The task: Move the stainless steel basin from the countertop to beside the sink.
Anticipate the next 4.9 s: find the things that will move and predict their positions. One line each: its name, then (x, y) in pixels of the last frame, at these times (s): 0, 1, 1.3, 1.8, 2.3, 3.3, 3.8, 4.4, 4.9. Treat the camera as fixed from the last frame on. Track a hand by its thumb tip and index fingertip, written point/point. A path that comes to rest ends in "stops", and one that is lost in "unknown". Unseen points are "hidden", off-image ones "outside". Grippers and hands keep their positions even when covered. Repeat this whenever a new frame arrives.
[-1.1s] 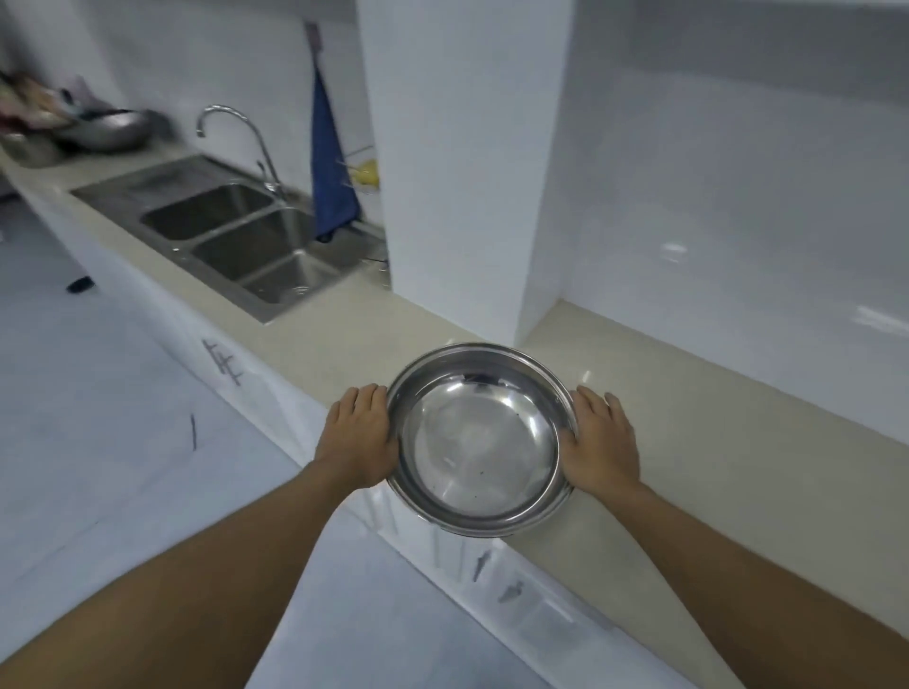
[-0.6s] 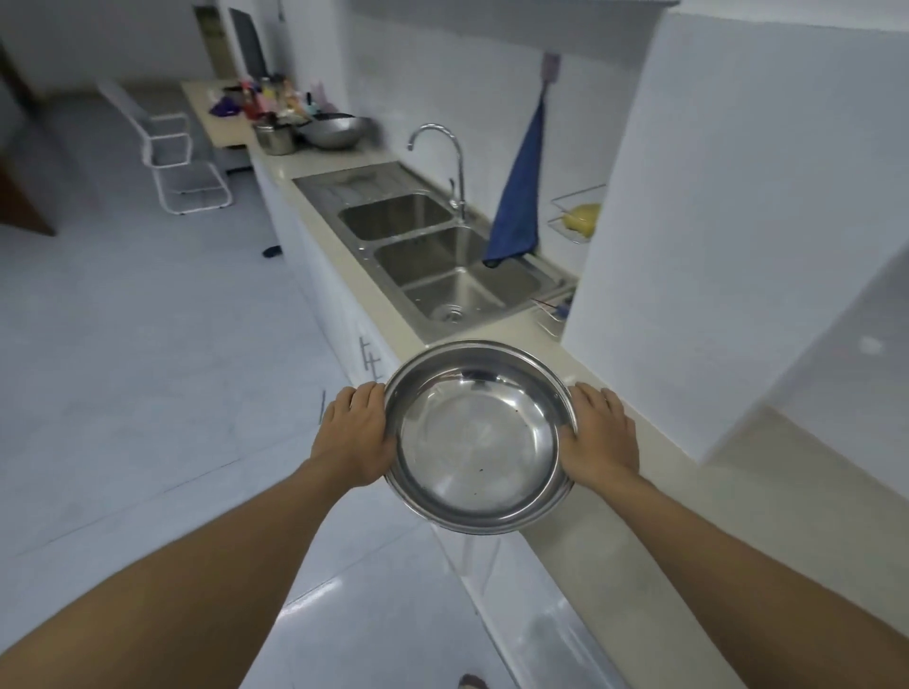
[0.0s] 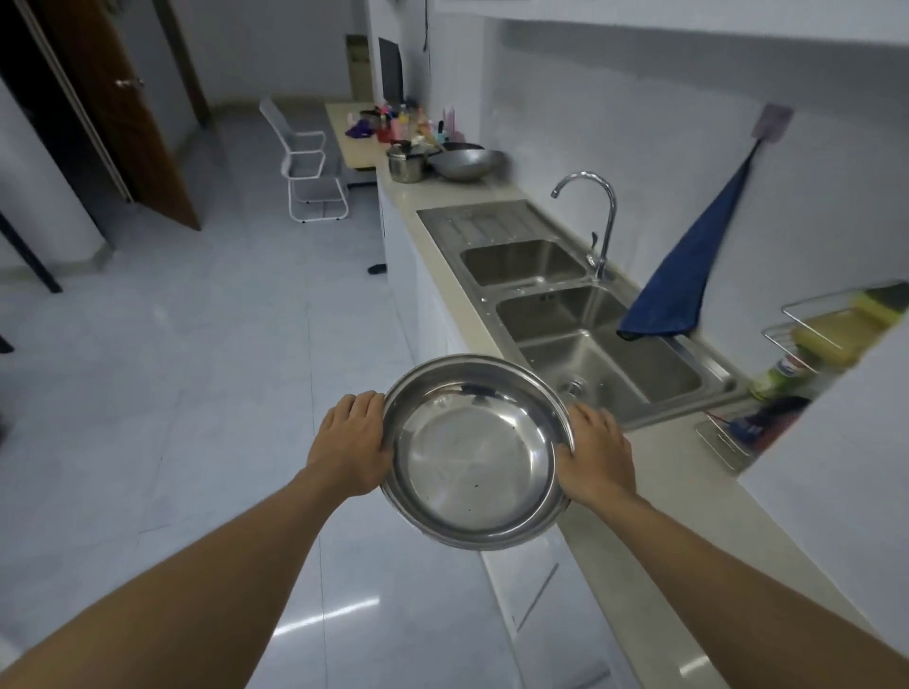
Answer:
stainless steel basin: (476, 450) (410, 276) (402, 261) (372, 219) (377, 194) (411, 176) (424, 179) stops
left hand: (393, 436)/(390, 403) (356, 268)/(355, 250) (354, 253)/(354, 239) (334, 210)/(336, 198) (348, 187)/(350, 175) (394, 176)/(404, 155) (408, 179)/(422, 161) (417, 180)/(429, 165) (420, 180)/(430, 167)
right hand: (560, 441)/(566, 408) (466, 276)/(470, 255) (454, 260)/(457, 247) (417, 223)/(425, 212) (416, 200)/(421, 192) (437, 186)/(451, 182) (444, 188)/(456, 186) (448, 185)/(465, 184) (445, 187)/(464, 186)

